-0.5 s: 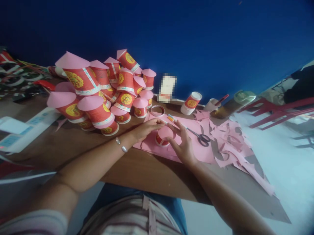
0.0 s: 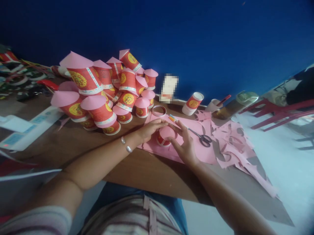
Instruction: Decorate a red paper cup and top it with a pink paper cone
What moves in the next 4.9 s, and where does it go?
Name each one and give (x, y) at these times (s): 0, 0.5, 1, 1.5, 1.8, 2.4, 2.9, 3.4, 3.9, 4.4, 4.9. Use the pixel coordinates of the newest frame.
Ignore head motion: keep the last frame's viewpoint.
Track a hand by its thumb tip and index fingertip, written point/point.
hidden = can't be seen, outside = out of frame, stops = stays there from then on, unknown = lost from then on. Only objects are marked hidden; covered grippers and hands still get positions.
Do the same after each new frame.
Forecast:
left hand: (171, 123)/(169, 125) (168, 128)/(168, 124) (167, 132)/(168, 125) (168, 135)/(171, 126) (168, 136)/(171, 126) (168, 137)/(171, 125) (170, 138)/(170, 126) (170, 134)/(172, 121) (174, 140)/(177, 126) stops
right hand: (167, 137)/(176, 120) (167, 138)/(177, 120) (166, 138)/(176, 120) (166, 138)/(176, 121) (167, 137)/(176, 120) (173, 136)/(181, 119) (173, 135)/(180, 120) (179, 131)/(181, 120) (174, 133)/(176, 122) (170, 144)/(179, 123) (164, 147)/(175, 124)

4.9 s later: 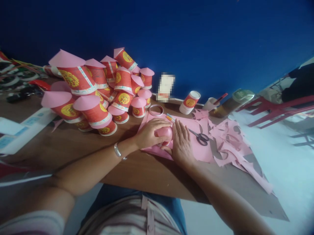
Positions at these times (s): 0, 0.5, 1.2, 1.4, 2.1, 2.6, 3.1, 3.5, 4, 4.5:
left hand: (169, 139)/(173, 126) (171, 139)/(172, 126) (170, 139)/(174, 124) (170, 139)/(174, 125) (169, 138)/(172, 119) (170, 139)/(172, 121) (162, 119)/(166, 113) (166, 124)/(168, 121) (164, 123)/(168, 123) (163, 124)/(168, 122)
right hand: (161, 147)/(172, 123) (170, 137)/(168, 123) (173, 131)/(172, 119) (173, 131)/(172, 120) (167, 142)/(175, 125) (167, 141)/(175, 125) (171, 139)/(178, 121) (169, 138)/(173, 121) stops

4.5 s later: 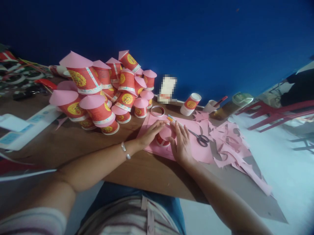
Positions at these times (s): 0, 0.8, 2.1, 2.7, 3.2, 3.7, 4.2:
left hand: (165, 124)/(169, 123) (168, 137)/(171, 124) (169, 150)/(173, 136) (168, 150)/(170, 142) (170, 149)/(170, 142) (165, 129)/(170, 124) (168, 128)/(172, 126)
right hand: (169, 137)/(175, 122) (167, 138)/(176, 121) (167, 147)/(170, 117) (159, 144)/(164, 114) (159, 137)/(169, 111) (169, 136)/(180, 116) (167, 137)/(179, 117)

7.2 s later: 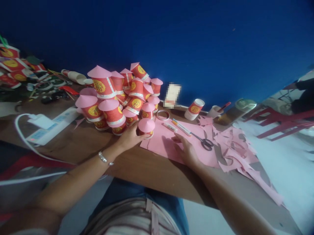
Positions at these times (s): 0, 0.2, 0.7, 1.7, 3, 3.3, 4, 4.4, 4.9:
red paper cup with pink cone top: (146, 128) (144, 127) (143, 124) (155, 123) (135, 71) stops
pen with orange and yellow end: (181, 127) (181, 127) (181, 127) (181, 127) (181, 127) (181, 127) (181, 127) (181, 127) (183, 121)
left hand: (150, 134)/(145, 124) (148, 132)/(142, 124) (147, 130)/(141, 122) (158, 132)/(153, 118) (172, 143)/(167, 145) (171, 142)/(167, 145) (169, 131)/(165, 136) (166, 131)/(166, 132) (163, 133)/(163, 134)
right hand: (175, 143)/(173, 134) (175, 144)/(173, 135) (175, 145)/(171, 136) (157, 132)/(162, 117) (131, 72)/(138, 74) unknown

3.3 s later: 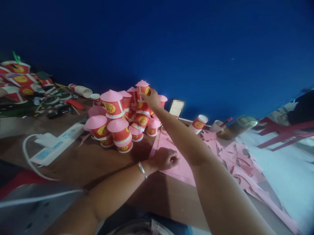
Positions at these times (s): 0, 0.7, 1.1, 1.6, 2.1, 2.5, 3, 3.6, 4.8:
black-handled scissors: (211, 160) (211, 160) (211, 160) (211, 160) hidden hidden hidden hidden (193, 161)
small white glue tube: (175, 142) (175, 142) (175, 142) (176, 142) (184, 139) (184, 138) (185, 139) (186, 140) (185, 143)
pink paper sheet: (181, 160) (181, 160) (181, 160) (181, 160) (181, 160) (181, 160) (187, 162) (187, 162) (179, 158)
left hand: (178, 160)/(173, 163) (176, 148)/(171, 154) (172, 148)/(172, 149) (169, 149)/(168, 150) (168, 152)/(169, 151) (182, 164)/(182, 167) (182, 173)/(179, 168) (180, 162)/(178, 165) (160, 157)/(158, 160)

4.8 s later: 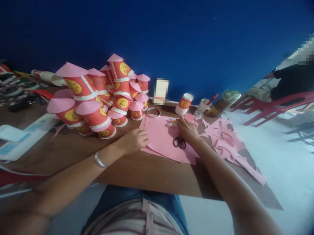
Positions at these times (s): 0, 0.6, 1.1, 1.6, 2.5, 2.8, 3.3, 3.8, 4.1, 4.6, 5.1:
black-handled scissors: (179, 140) (174, 141) hidden hidden hidden hidden hidden hidden hidden (180, 125) hidden
pen with orange and yellow end: (174, 121) (185, 126) (184, 125) (185, 123) (164, 121) (163, 122) (163, 120) (162, 118) (166, 119) stops
small white glue tube: (172, 125) (176, 126) (182, 128) (185, 128) (166, 128) (164, 126) (165, 125) (166, 122) stops
pink paper sheet: (164, 138) (162, 137) (162, 135) (159, 136) (165, 156) (165, 153) (169, 149) (168, 146) (164, 138) (159, 143) (170, 156)
left hand: (146, 140)/(144, 143) (141, 135)/(141, 139) (137, 132)/(140, 136) (132, 135)/(135, 140) (138, 138)/(145, 140) (143, 133)/(147, 135) (143, 142)/(145, 144) (141, 130)/(145, 133) (136, 126)/(143, 124) (139, 124)/(148, 128) (151, 156)/(153, 137)
right hand: (180, 125)/(176, 121) (178, 140)/(169, 139) (188, 135)/(184, 129) (192, 128)/(190, 128) (173, 122)/(167, 119) (171, 120)/(166, 118) (171, 119)/(167, 117) (174, 125)/(168, 119) (174, 129)/(170, 125) (161, 150)/(156, 145) (174, 125)/(172, 122)

